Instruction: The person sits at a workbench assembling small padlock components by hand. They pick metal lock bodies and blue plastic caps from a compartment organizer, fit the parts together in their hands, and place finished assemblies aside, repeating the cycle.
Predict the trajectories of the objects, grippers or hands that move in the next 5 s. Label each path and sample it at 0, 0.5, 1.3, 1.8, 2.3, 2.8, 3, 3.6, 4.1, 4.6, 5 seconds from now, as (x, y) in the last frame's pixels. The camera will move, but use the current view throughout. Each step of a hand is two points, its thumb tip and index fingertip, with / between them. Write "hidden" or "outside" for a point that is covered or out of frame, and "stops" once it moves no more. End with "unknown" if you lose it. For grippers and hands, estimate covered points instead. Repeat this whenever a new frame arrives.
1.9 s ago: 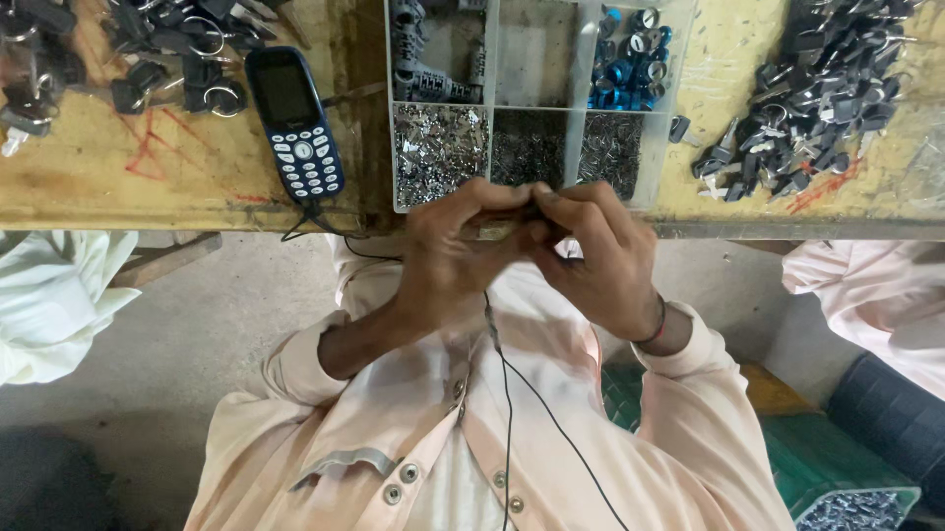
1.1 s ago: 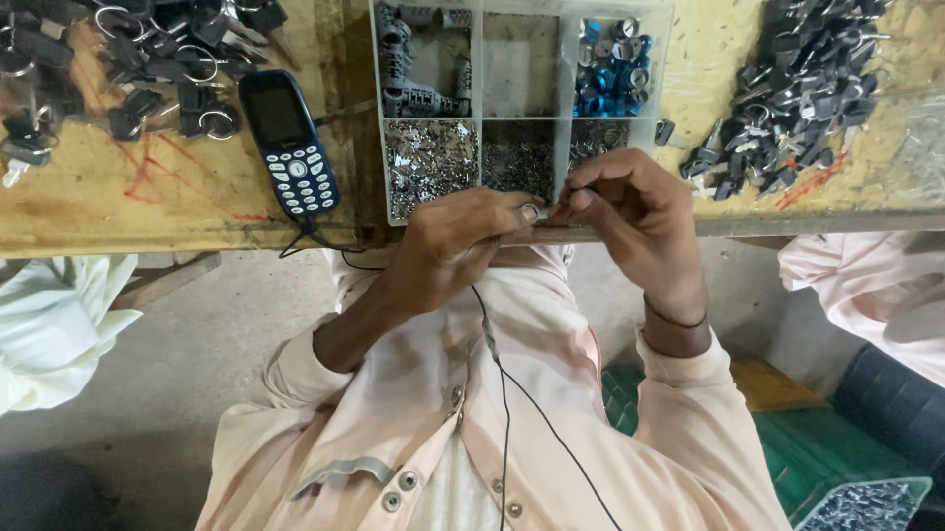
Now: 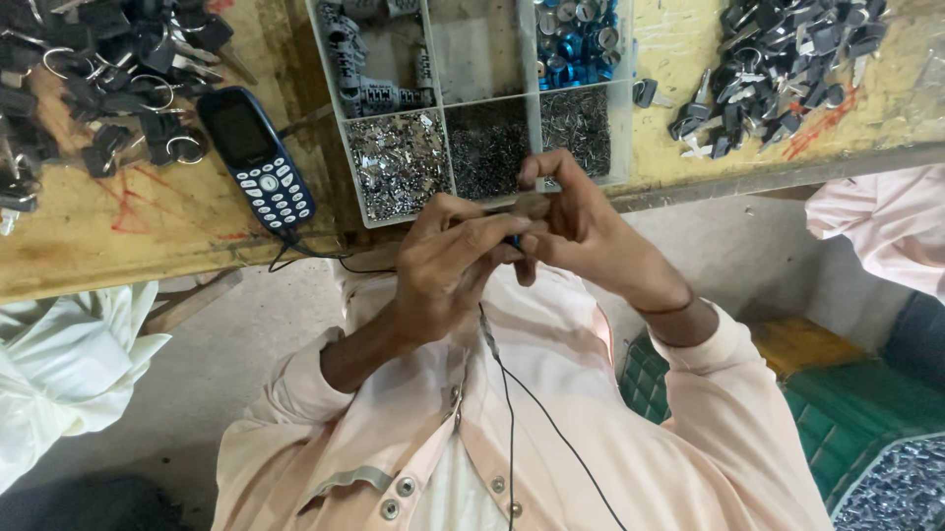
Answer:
grey metal lock cylinder: (503, 242) (488, 215) (492, 214) hidden hidden hidden hidden hidden hidden hidden hidden
blue cap: (514, 240) (504, 213) (503, 220) hidden hidden hidden hidden hidden hidden hidden hidden
black-headed keys on a ring: (692, 114) (675, 87) (538, 243) hidden hidden hidden hidden hidden hidden hidden hidden
left hand: (512, 251)/(520, 218) (487, 221)/(499, 191) (497, 260)/(488, 249) (411, 180)/(400, 182) (409, 190)/(398, 176) (445, 194)/(439, 184) (477, 198)/(471, 180) (479, 206)/(479, 190) (485, 211)/(487, 201) stops
right hand: (523, 238)/(519, 180) (662, 106)/(675, 83) (517, 267)/(487, 175) (490, 175)/(503, 160) (506, 163)/(505, 148) (515, 173)/(511, 177) (511, 191)/(505, 196) (496, 201)/(506, 186) (570, 153)/(579, 142) (566, 151)/(573, 142) (572, 146)/(579, 135)

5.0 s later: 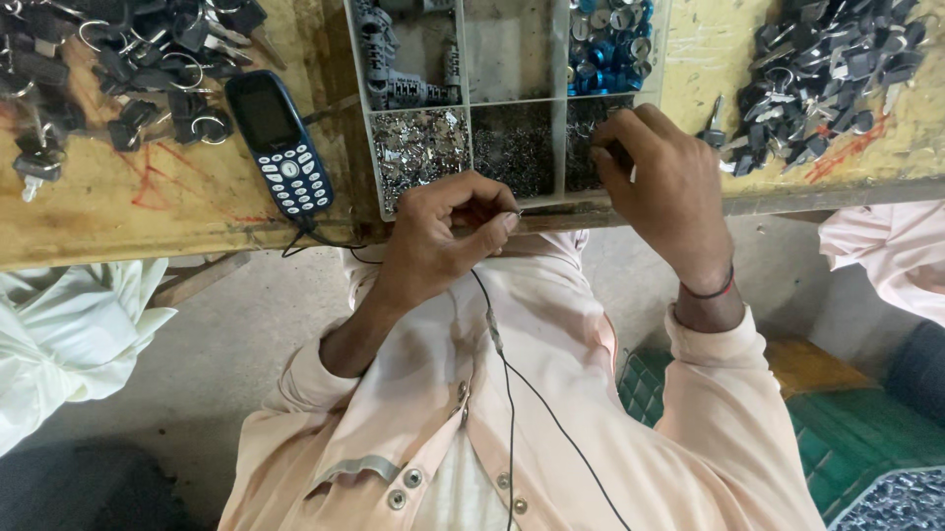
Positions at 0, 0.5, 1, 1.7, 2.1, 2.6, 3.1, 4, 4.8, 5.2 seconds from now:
grey metal lock cylinder: hidden hidden hidden hidden (509, 127) (522, 197) (512, 212) (520, 216) (491, 228) (515, 238)
blue cap: hidden hidden hidden hidden hidden hidden hidden hidden (502, 225) (529, 238)
left hand: (510, 220)/(510, 212) (512, 222)/(508, 213) (506, 212)/(518, 204) (486, 228)/(496, 220) (464, 218)/(471, 209) (494, 219)/(486, 219) (497, 227)/(487, 225) (506, 234)/(505, 221) (505, 228)/(500, 192) (528, 241)/(531, 218)
right hand: (596, 156)/(604, 145) (625, 142)/(626, 138) (530, 216)/(539, 209) (428, 69)/(436, 55) (491, 140)/(462, 113) (524, 201)/(503, 181) (527, 228)/(501, 206) (599, 34)/(612, 25) (520, 222)/(534, 202) (662, 166)/(666, 151)

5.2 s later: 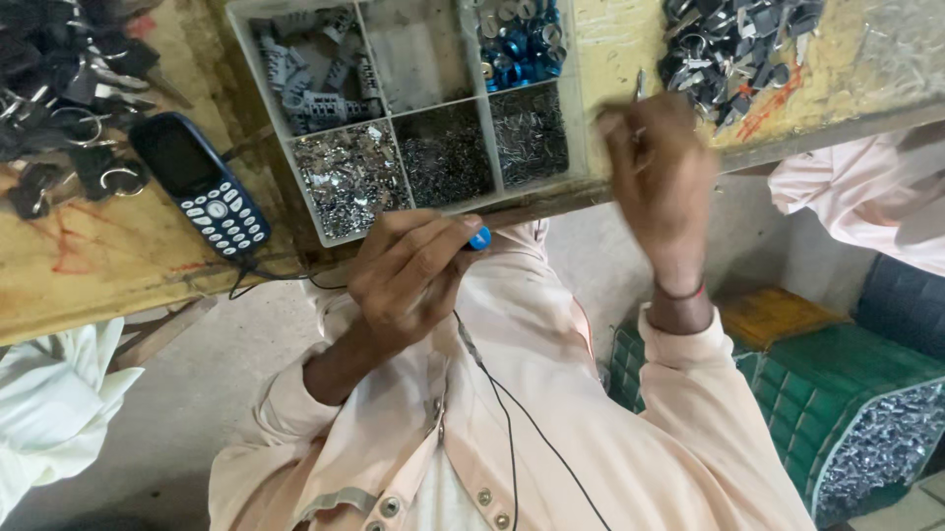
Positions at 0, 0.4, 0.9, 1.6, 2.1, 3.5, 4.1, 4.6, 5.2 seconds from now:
black-headed keys on a ring: (641, 121) (600, 159) (498, 237) (634, 77) stops
grey metal lock cylinder: (467, 239) (473, 221) (527, 156) (621, 41) stops
blue cap: (480, 237) (486, 219) (538, 160) (628, 58) stops
left hand: (475, 242)/(469, 218) (469, 232)/(471, 202) (473, 263)/(464, 252) (376, 196)/(362, 193) (366, 195)/(354, 184) (439, 217)/(436, 194) (448, 226)/(451, 219) (448, 213)/(448, 207) (454, 211)/(449, 200)
right hand: (594, 146)/(595, 131) (584, 152)/(577, 147) (513, 248)/(446, 209) (466, 177)/(469, 160) (468, 159)/(467, 151) (468, 197)/(468, 186) (502, 180)/(501, 165) (525, 146)/(532, 134) (527, 153)/(536, 147)

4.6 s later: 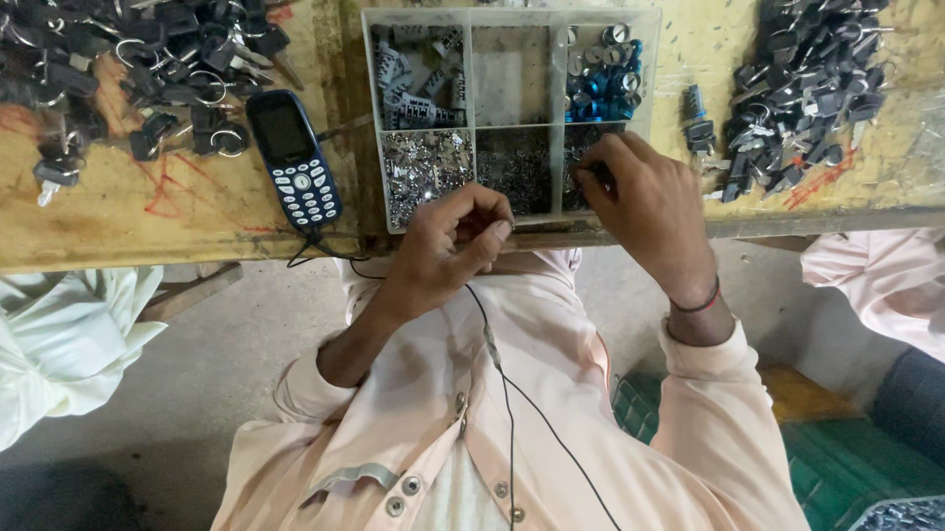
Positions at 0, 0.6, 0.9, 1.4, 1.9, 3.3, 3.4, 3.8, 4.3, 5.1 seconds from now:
grey metal lock cylinder: hidden hidden hidden hidden hidden (511, 213) (511, 198) (518, 223) (514, 222) (529, 226)
left hand: (504, 227)/(504, 222) (512, 226)/(507, 216) (502, 215)/(513, 212) (510, 219)/(521, 215) (506, 243)/(516, 235) (504, 213)/(491, 216) (514, 226)/(499, 207) (510, 236)/(510, 220) (512, 230)/(509, 218) (518, 244)/(520, 228)
right hand: (584, 180)/(593, 170) (590, 186)/(599, 181) (523, 224)/(531, 218) (536, 226)/(539, 226) (522, 239)/(528, 223) (533, 221)/(519, 199) (526, 216)/(517, 192) (619, 57)/(627, 55) (648, 38)/(646, 28) (557, 235)/(549, 212)

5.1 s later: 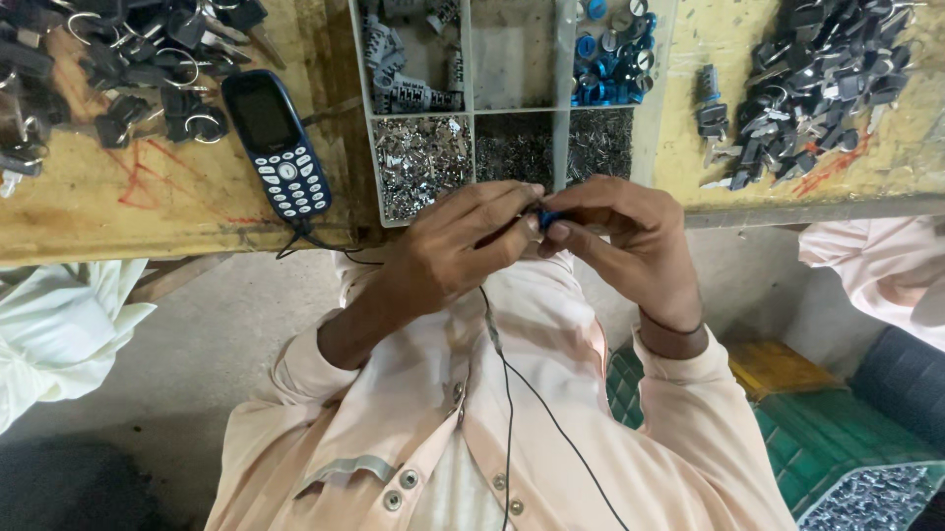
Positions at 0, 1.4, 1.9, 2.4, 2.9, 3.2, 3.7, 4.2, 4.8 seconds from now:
black-headed keys on a ring: (712, 119) (579, 215) (526, 226) hidden hidden hidden hidden hidden hidden
grey metal lock cylinder: (530, 221) (524, 211) (486, 185) outside hidden hidden hidden hidden hidden
blue cap: (546, 220) (548, 214) (498, 199) (578, 29) hidden hidden hidden hidden hidden
left hand: (518, 239)/(521, 224) (511, 233)/(516, 206) (516, 254)/(506, 221) (477, 292)/(469, 278) (433, 192)/(428, 187) (434, 187)/(426, 190) (499, 202)/(501, 187) (504, 199)/(503, 186) (507, 196)/(507, 187)
right hand: (559, 229)/(551, 205) (562, 221)/(609, 200) (515, 260)/(545, 211) (598, 194)/(644, 66) (509, 180)/(524, 165) (515, 174)/(518, 158) (526, 192)/(511, 189) (530, 192)/(542, 167) (610, 146)/(619, 134)

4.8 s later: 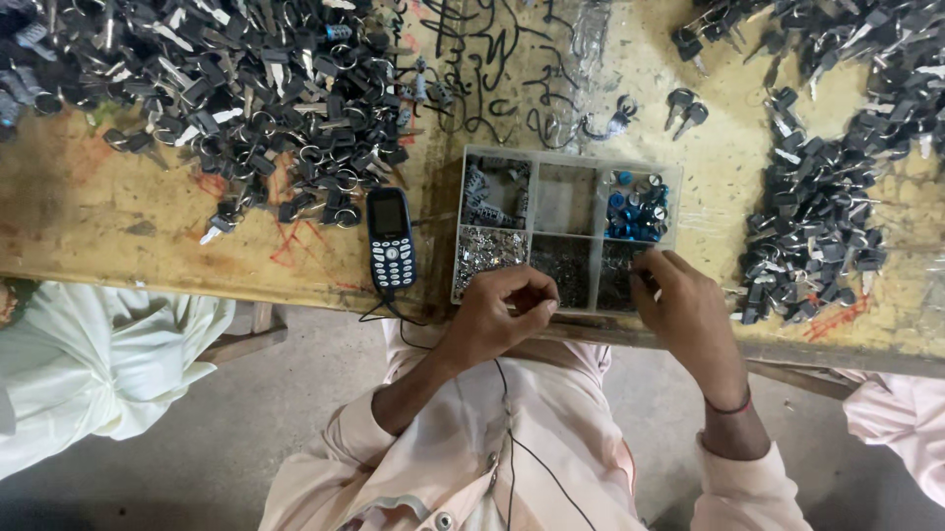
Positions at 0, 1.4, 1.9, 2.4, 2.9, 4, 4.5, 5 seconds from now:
grey metal lock cylinder: hidden hidden (547, 292) (559, 313) (547, 315) (561, 321) (546, 345) (530, 298)
blue cap: hidden hidden hidden hidden hidden (571, 321) (554, 349) (543, 301)
left hand: (550, 306)/(550, 300) (526, 318)/(532, 316) (517, 311)/(525, 309) (542, 318)/(536, 317) (540, 315)/(530, 317) (551, 347)/(551, 329) (548, 355)/(561, 331) (533, 303)/(543, 285)
right hand: (638, 282)/(645, 274) (496, 218)/(503, 200) (547, 296)/(548, 257) (581, 309)/(564, 293) (569, 317)/(554, 301) (584, 327)/(585, 318) (570, 329)/(570, 294) unknown

